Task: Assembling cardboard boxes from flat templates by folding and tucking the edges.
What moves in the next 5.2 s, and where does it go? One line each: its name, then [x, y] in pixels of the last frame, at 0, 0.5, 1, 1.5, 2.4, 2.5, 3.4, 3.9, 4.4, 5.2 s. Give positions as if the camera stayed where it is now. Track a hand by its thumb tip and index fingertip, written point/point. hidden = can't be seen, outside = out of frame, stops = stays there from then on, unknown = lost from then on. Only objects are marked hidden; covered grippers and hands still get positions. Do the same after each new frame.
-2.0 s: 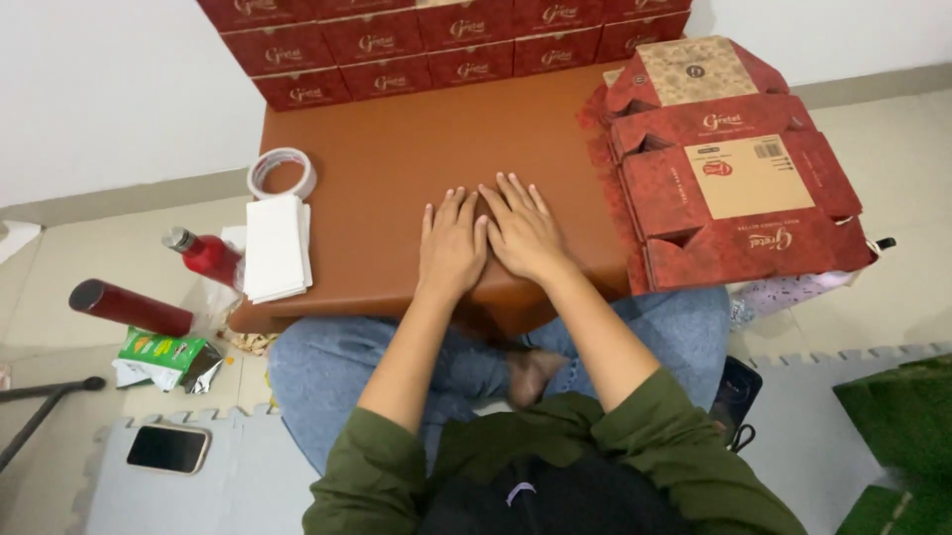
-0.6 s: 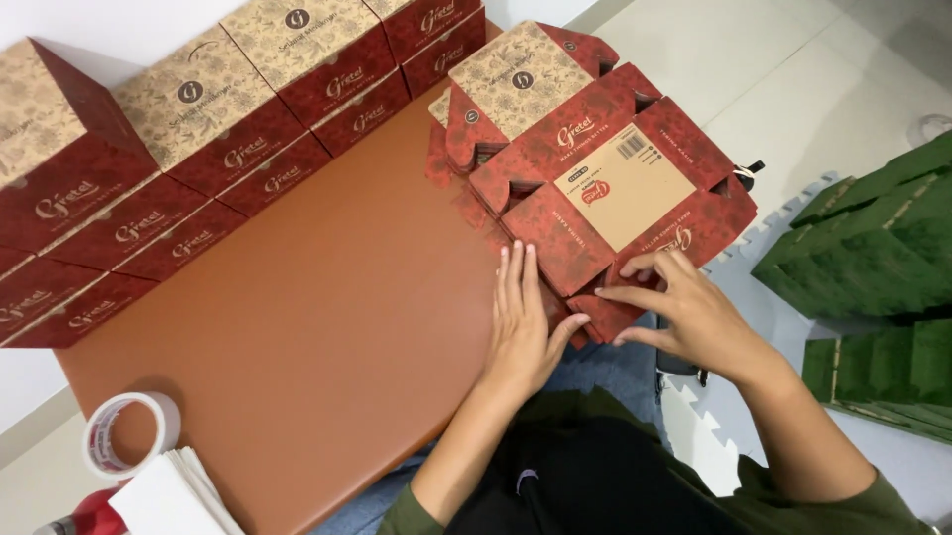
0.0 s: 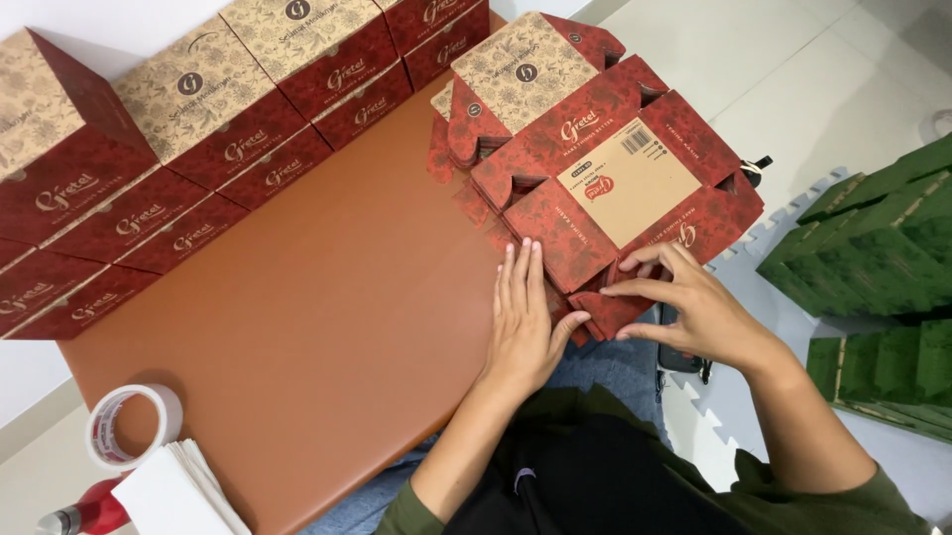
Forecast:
red and tan cardboard box template: [601, 163] [602, 163] [598, 119] [486, 202] [358, 319] [355, 320] [344, 293] [348, 288] [366, 308] [382, 319]
left hand: [589, 313]/[536, 244] [589, 315]/[535, 245] [589, 318]/[530, 252] [506, 453]/[380, 362] [375, 496]/[357, 469] [367, 497]/[352, 480] [298, 419]/[282, 399] [288, 421]/[287, 391] [376, 474]/[309, 430] [295, 413]/[258, 404]
right hand: [619, 338]/[614, 297] [655, 287]/[640, 275] [764, 168]/[753, 162] [570, 278]/[582, 239] [476, 395]/[464, 357] [485, 432]/[466, 366] [394, 366]/[386, 306] [368, 407]/[341, 352] [468, 423]/[418, 346] [439, 322]/[430, 276]

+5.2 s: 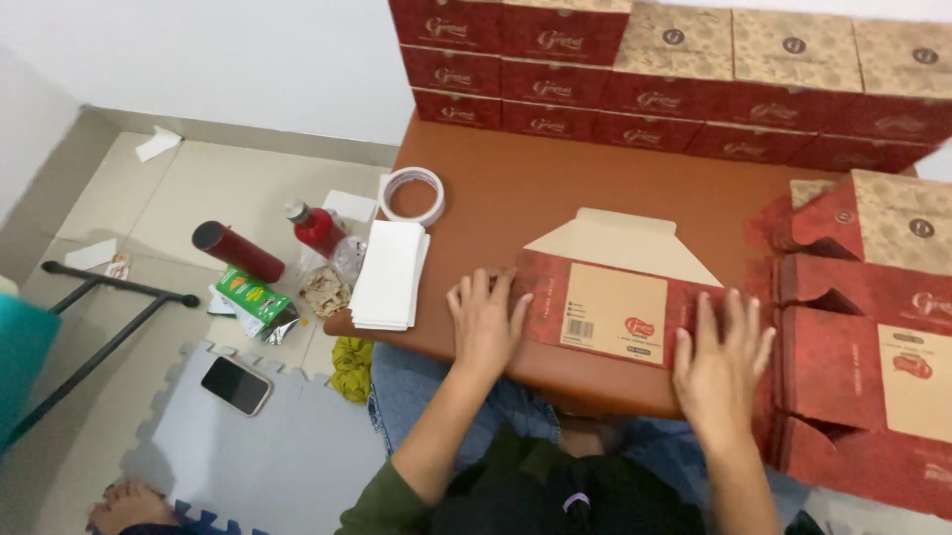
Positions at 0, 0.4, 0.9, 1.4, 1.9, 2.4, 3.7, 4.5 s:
red and tan cardboard box template: [617, 294] [624, 302] [613, 299] [597, 311] [586, 309] [586, 310] [611, 301] [552, 308]
left hand: [526, 297]/[510, 268] [532, 303]/[517, 274] [528, 302]/[510, 282] [564, 215]/[570, 199] [603, 341]/[607, 292] [604, 341]/[609, 291] [625, 363]/[609, 323] [510, 325]/[532, 280]
right hand: [679, 335]/[706, 298] [530, 320]/[543, 269] [657, 325]/[670, 286] [606, 390]/[631, 361] [605, 365]/[644, 323] [615, 328]/[644, 290] [692, 332]/[683, 317] [558, 373]/[575, 313]

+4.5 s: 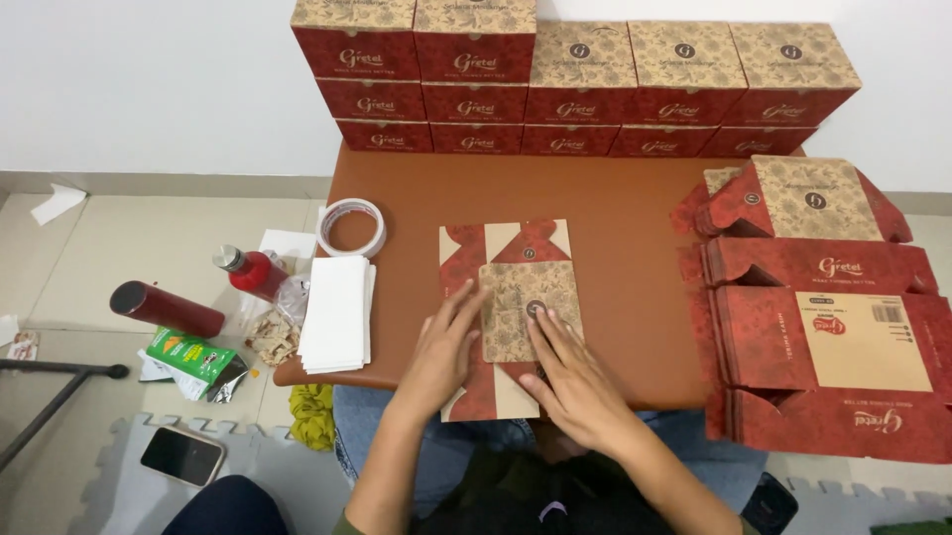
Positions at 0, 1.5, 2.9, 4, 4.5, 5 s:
red and tan cardboard box template: [510, 315] [522, 309] [550, 258] [549, 253] [541, 253] [539, 252]
left hand: [472, 337]/[487, 291] [492, 360]/[483, 320] [544, 399]/[535, 356] [561, 373]/[549, 323] [566, 370]/[553, 306] [566, 370]/[565, 324]
right hand: [524, 377]/[532, 318] [623, 303]/[618, 293] [600, 423]/[587, 396] [615, 367]/[625, 345] [601, 365]/[593, 329] [587, 291]/[579, 261]

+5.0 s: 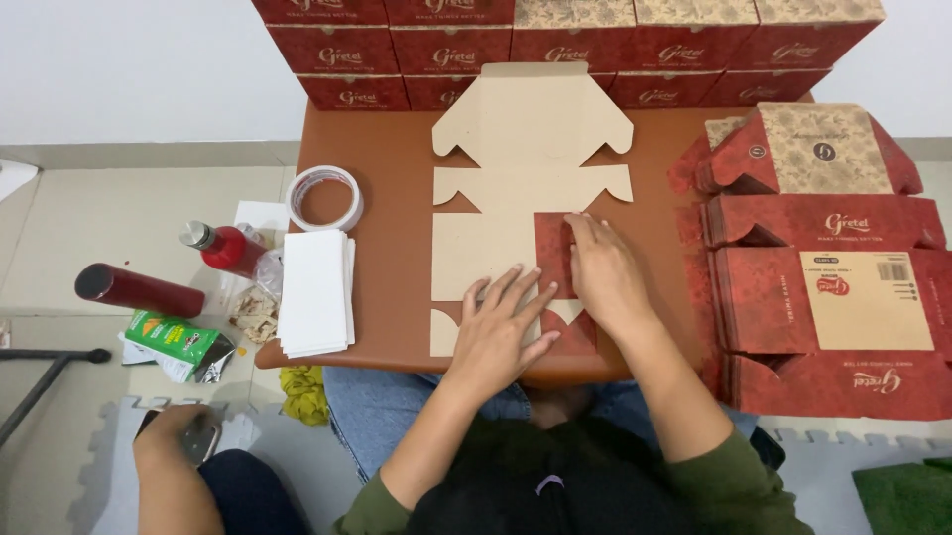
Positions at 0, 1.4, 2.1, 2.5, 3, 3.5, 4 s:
red and tan cardboard box template: [528, 211] [519, 225] [525, 219] [523, 218] [528, 234] [540, 234] [540, 231]
left hand: [558, 334]/[556, 287] [557, 341]/[549, 289] [542, 399]/[501, 335] [523, 359]/[510, 305] [505, 348]/[429, 301] [515, 344]/[525, 300] [515, 260]/[508, 217]
right hand: [578, 250]/[570, 219] [568, 323]/[572, 278] [564, 329]/[568, 285] [563, 328]/[563, 284] [572, 347]/[549, 313] stops

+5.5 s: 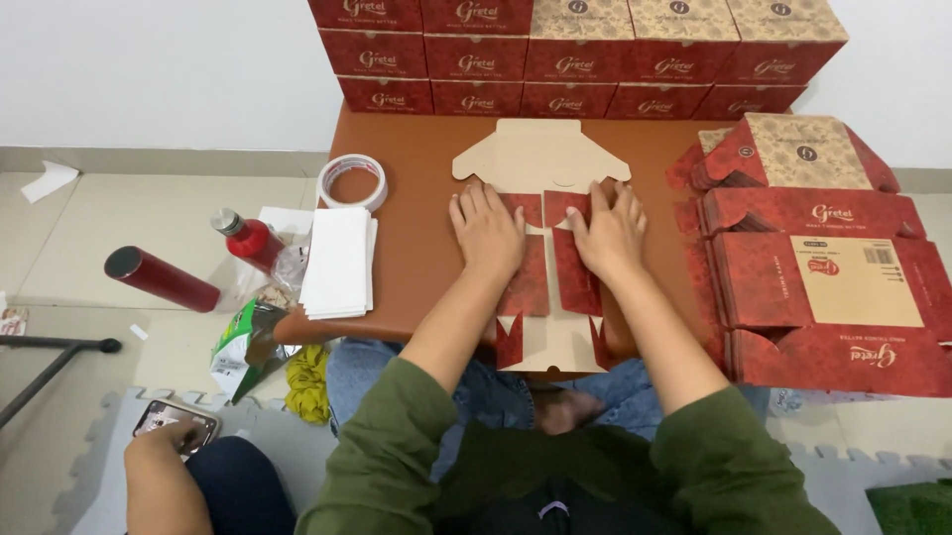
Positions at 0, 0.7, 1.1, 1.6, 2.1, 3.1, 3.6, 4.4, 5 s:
red and tan cardboard box template: [544, 245] [547, 254] [547, 254] [547, 259] [552, 242] [552, 231] [538, 234] [582, 252] [553, 239]
left hand: [522, 212]/[488, 187] [523, 215]/[514, 182] [527, 196]/[528, 161] [528, 199]/[534, 162] [504, 198]/[489, 171] [566, 264]/[575, 265] [565, 272]/[572, 280] [510, 324]/[525, 317] [510, 340]/[500, 341]
right hand: [569, 212]/[594, 187] [568, 214]/[620, 155] [556, 212]/[567, 178] [547, 151]/[564, 133] [655, 281]/[631, 244] [628, 303]/[633, 305] [599, 294]/[605, 298] [674, 371]/[669, 354] [546, 293]/[537, 271]

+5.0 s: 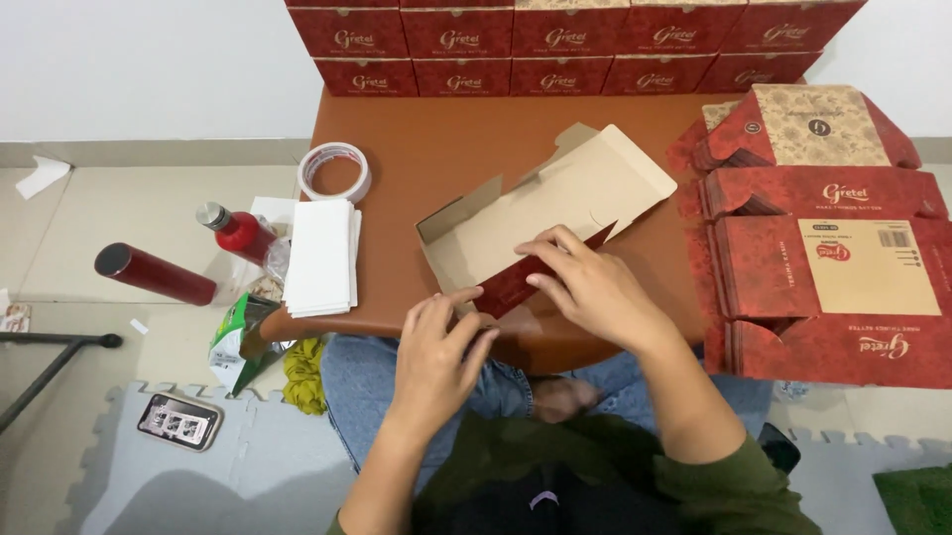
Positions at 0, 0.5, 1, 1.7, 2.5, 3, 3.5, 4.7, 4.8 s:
red and tan cardboard box template: [538, 223] [537, 222] [542, 216] [535, 222] [521, 244] [529, 242] stops
left hand: [496, 330]/[486, 331] [490, 311]/[488, 314] [511, 292]/[509, 277] [515, 291]/[505, 302] [459, 296]/[456, 255] [479, 269]/[486, 276] [461, 264]/[465, 266] [472, 264]/[478, 266] [471, 264]/[476, 265]
right hand: [533, 280]/[524, 258] [539, 279]/[537, 290] [603, 253]/[587, 230] [564, 268]/[552, 272] [610, 262]/[580, 251] [550, 325]/[541, 317] [557, 321]/[551, 315] [552, 311]/[549, 300] [555, 310]/[546, 292]

